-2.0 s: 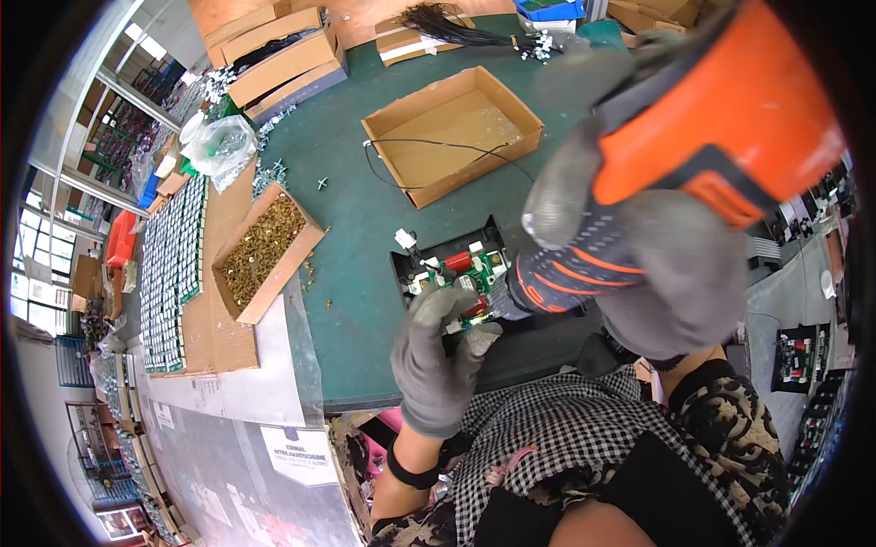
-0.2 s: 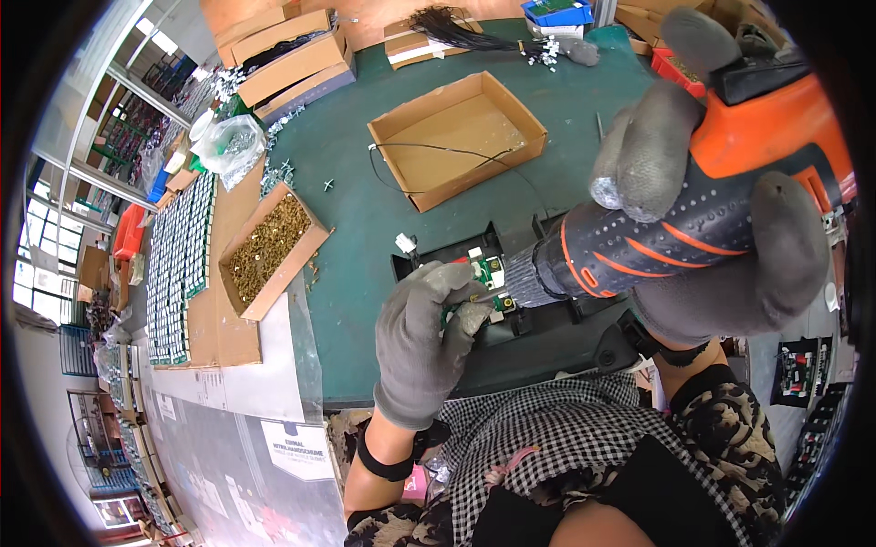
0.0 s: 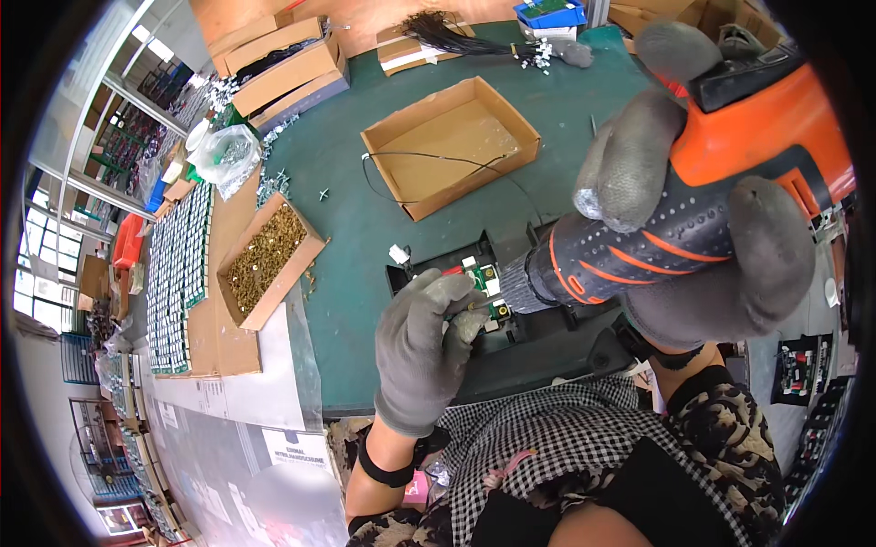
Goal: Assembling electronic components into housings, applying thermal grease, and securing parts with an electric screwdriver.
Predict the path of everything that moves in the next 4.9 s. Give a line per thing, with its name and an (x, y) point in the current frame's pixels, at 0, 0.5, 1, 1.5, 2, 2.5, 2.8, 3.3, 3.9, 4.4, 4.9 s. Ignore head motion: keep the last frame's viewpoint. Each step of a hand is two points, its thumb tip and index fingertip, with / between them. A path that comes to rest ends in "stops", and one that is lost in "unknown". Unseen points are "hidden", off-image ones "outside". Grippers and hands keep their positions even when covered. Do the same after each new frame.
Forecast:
orange electric screwdriver: (691, 198) (728, 182) (731, 168) (757, 184) (644, 210) (474, 249) (446, 256) (447, 241) (421, 217) (438, 226) (456, 220)
black housing with circuit board: (452, 294) (449, 315) stops
black wire with white connector: (418, 201) (458, 177) (425, 95) (415, 195) (304, 218) (317, 206) (317, 208) (319, 209) (310, 219) stops
left hand: (486, 313)/(459, 283) (468, 165)/(469, 153) (442, 107)/(437, 99) (472, 172)/(468, 166) (386, 291)/(397, 283) (418, 306)/(416, 305) (421, 303)/(418, 300) (422, 297)/(421, 289) (437, 291)/(442, 278) (427, 301)/(423, 293) (426, 296)/(423, 289)
right hand: (769, 219)/(638, 13) (729, 163)/(705, 72) (747, 180)/(726, 66) (746, 199)/(739, 88) (655, 250)/(616, 102) (424, 303)/(436, 131) (396, 308)/(401, 153) (381, 317)/(385, 185) (374, 279)/(367, 244) (404, 283)/(379, 220) (410, 283)/(378, 222)

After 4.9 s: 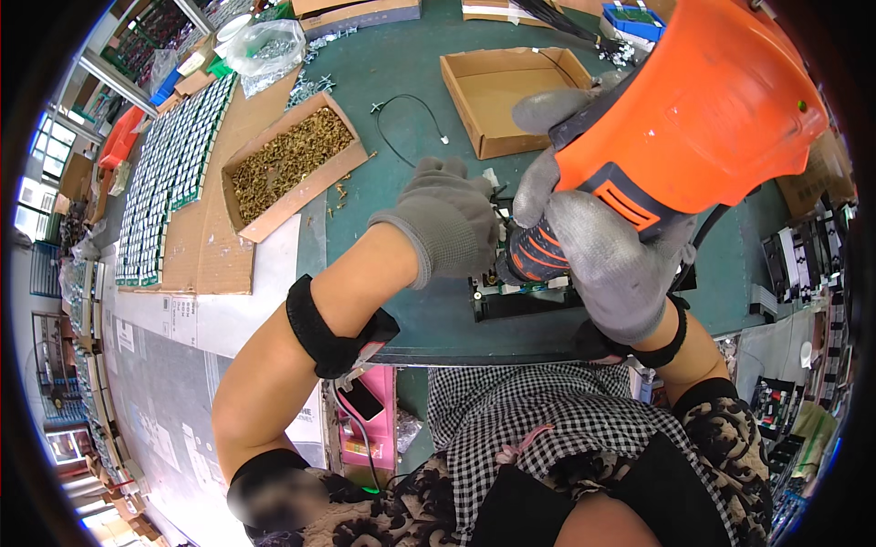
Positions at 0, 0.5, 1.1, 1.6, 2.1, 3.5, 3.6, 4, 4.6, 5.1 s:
orange electric screwdriver: (650, 150) (607, 141) (591, 123) (722, 179) (737, 188) (769, 222) (769, 215) (756, 198) (797, 222) (794, 222)
black housing with circuit board: (516, 264) (516, 264) (493, 308) (517, 261) (527, 248) (573, 226) stops
black housing with circuit board: (677, 263) (677, 263) (677, 263) hidden hidden (646, 248) (642, 248) (647, 246) (655, 243) (656, 245)
left hand: (481, 239)/(472, 232) (494, 252)/(492, 226) (468, 337)/(505, 253) (469, 327)/(495, 256) (469, 334)/(479, 272) (600, 316)/(615, 256) (599, 313)/(614, 254) (603, 317)/(619, 236) (600, 324)/(612, 258) (600, 327)/(609, 257)
right hand: (552, 203)/(558, 119) (575, 120)/(527, 114) (482, 222)/(546, 90) (603, 201)/(585, 141) (665, 218)/(672, 152) (701, 226)/(747, 177) (700, 222)/(744, 176) (690, 212)/(725, 170) (749, 226)/(780, 174) (745, 221)/(771, 185)

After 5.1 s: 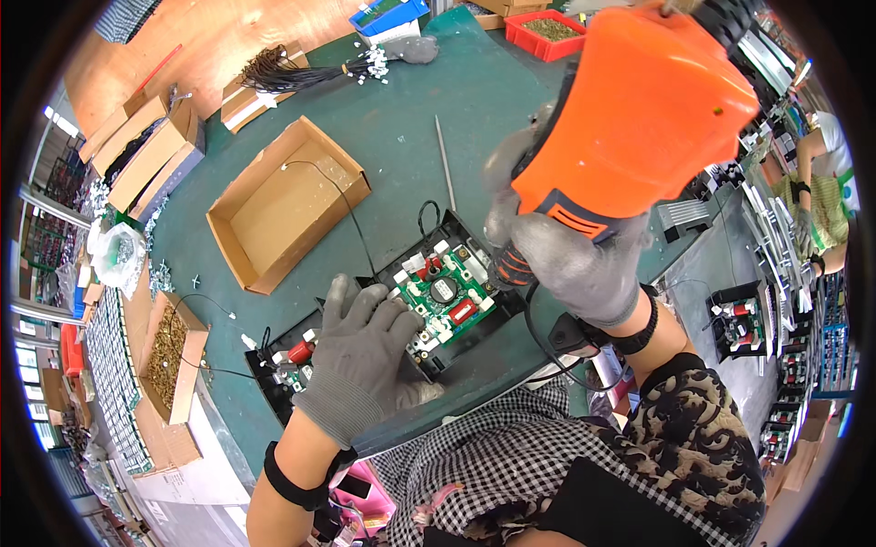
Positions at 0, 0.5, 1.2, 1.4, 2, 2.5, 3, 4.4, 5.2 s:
orange electric screwdriver: (616, 150) (560, 92) (526, 91) (521, 99) (395, 151) (397, 143) (361, 145) (250, 229) (250, 236)
black housing with circuit board: (293, 362) (293, 362) (293, 362) (293, 362) (293, 362) (293, 362) (300, 376) (297, 386) (298, 386)
black housing with circuit board: (443, 293) (443, 295) (441, 293) (438, 295) (413, 326) stops
left hand: (440, 393)/(413, 323) (435, 388)/(415, 322) (436, 389)/(414, 324) (434, 387)/(416, 322) (376, 421)/(309, 372) (334, 455)/(275, 395) (331, 456)/(293, 396) (332, 452)/(299, 388) (331, 451)/(302, 390)
right hand: (521, 211)/(524, 134) (478, 167)/(494, 70) (450, 161)/(462, 82) (448, 166)/(458, 84) (337, 241)/(333, 142) (359, 219)/(332, 182) (310, 196)/(315, 113) (245, 291)/(222, 264) (244, 294)/(216, 275)

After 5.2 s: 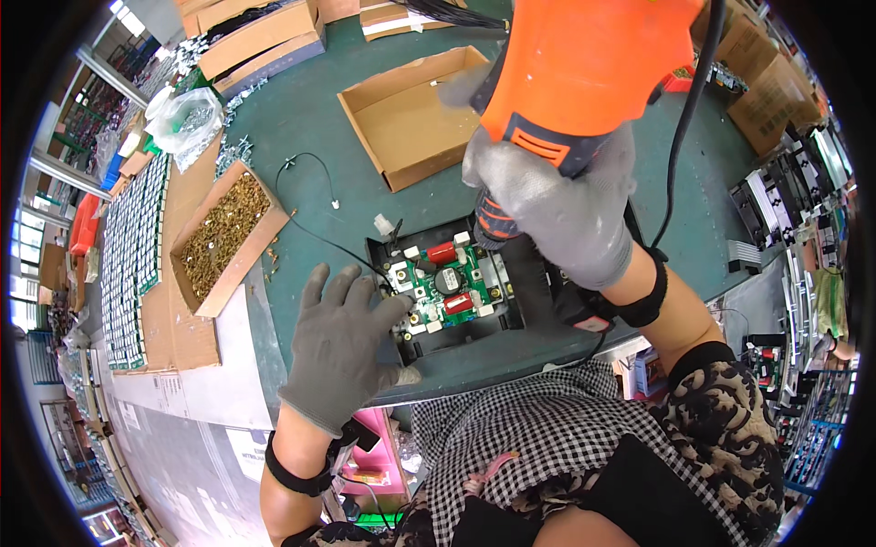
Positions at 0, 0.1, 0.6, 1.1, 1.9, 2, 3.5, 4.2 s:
orange electric screwdriver: (561, 96) (579, 75) (403, 108) (372, 108) (399, 16) outside hidden (704, 120)
black housing with circuit board: (446, 283) (443, 286) (430, 298) (429, 310) (462, 285) (468, 287) (773, 333) (753, 352)
black housing with circuit board: (569, 278) (569, 278) (569, 278) (569, 278) (569, 278) (569, 278) (729, 313) (695, 379)
left hand: (408, 380)/(404, 302) (410, 378)/(404, 302) (417, 369)/(412, 302) (417, 373)/(412, 303) (402, 342)/(401, 278) (401, 343)/(401, 278) (733, 333)/(739, 331) (725, 354)/(716, 341)
right hand: (489, 148)/(482, 111) (499, 131)/(483, 94) (330, 189)/(308, 129) (314, 191)/(306, 123) (354, 71)/(395, 1) (398, 37)/outside (746, 340)/(754, 327) (739, 386)/(734, 382)

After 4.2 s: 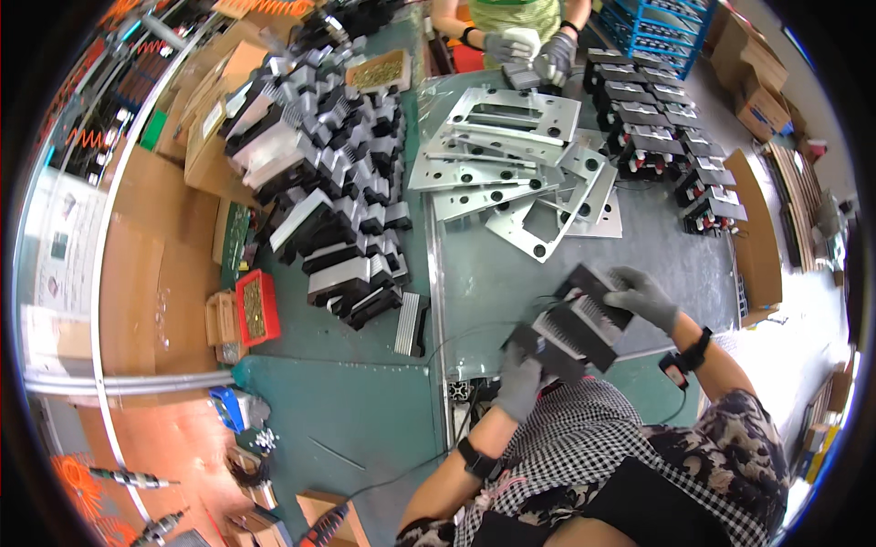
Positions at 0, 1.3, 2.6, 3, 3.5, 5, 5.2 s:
shallow cardboard tray: (333, 521) (336, 524) (287, 502) (263, 462) (246, 465) stops
bundle of black wires: (250, 465) (250, 465) (216, 445) (184, 447) (247, 482) stops
left hand: (552, 347)/(541, 329) (375, 545)/(373, 545) (312, 529)/(317, 522) (270, 491)/(275, 488) (308, 507)/(312, 497) outside outside
right hand: (610, 297)/(609, 275) outside/(316, 532) (208, 480)/(215, 478) (174, 503)/(175, 498) (276, 493)/(266, 480) (339, 450)/(340, 445) (347, 486)/(347, 483)

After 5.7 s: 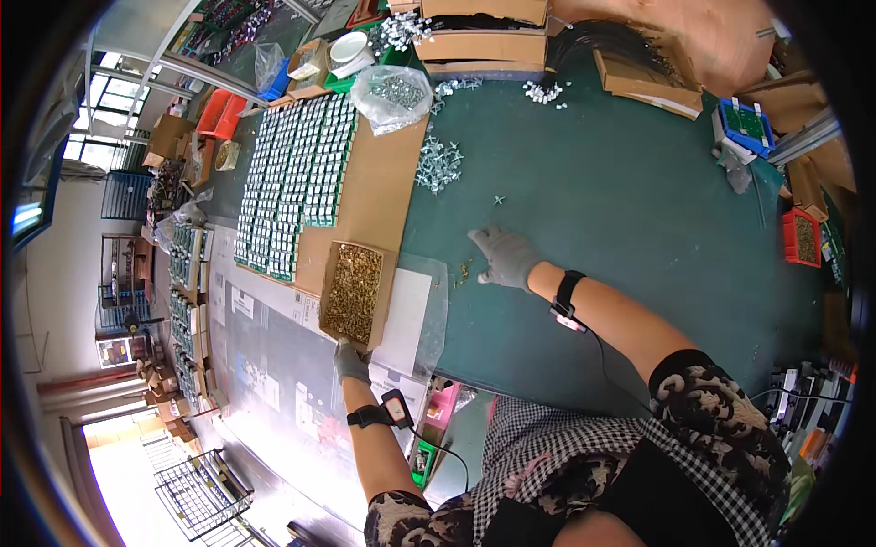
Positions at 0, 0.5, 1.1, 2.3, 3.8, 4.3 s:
stack of silver metal plates: hidden hidden hidden (765, 506) (764, 476) (758, 469)
left hand: (335, 334)/(345, 332) (453, 290)/(452, 280) (329, 328)/(308, 326) (416, 266)/(414, 246) (761, 451)/(750, 452) (747, 446)/(739, 447)
right hand: (482, 269)/(475, 240) (470, 286)/(470, 280) (436, 281)/(434, 265) (688, 397)/(696, 385) (760, 481)/(753, 479) (756, 473)/(748, 468)

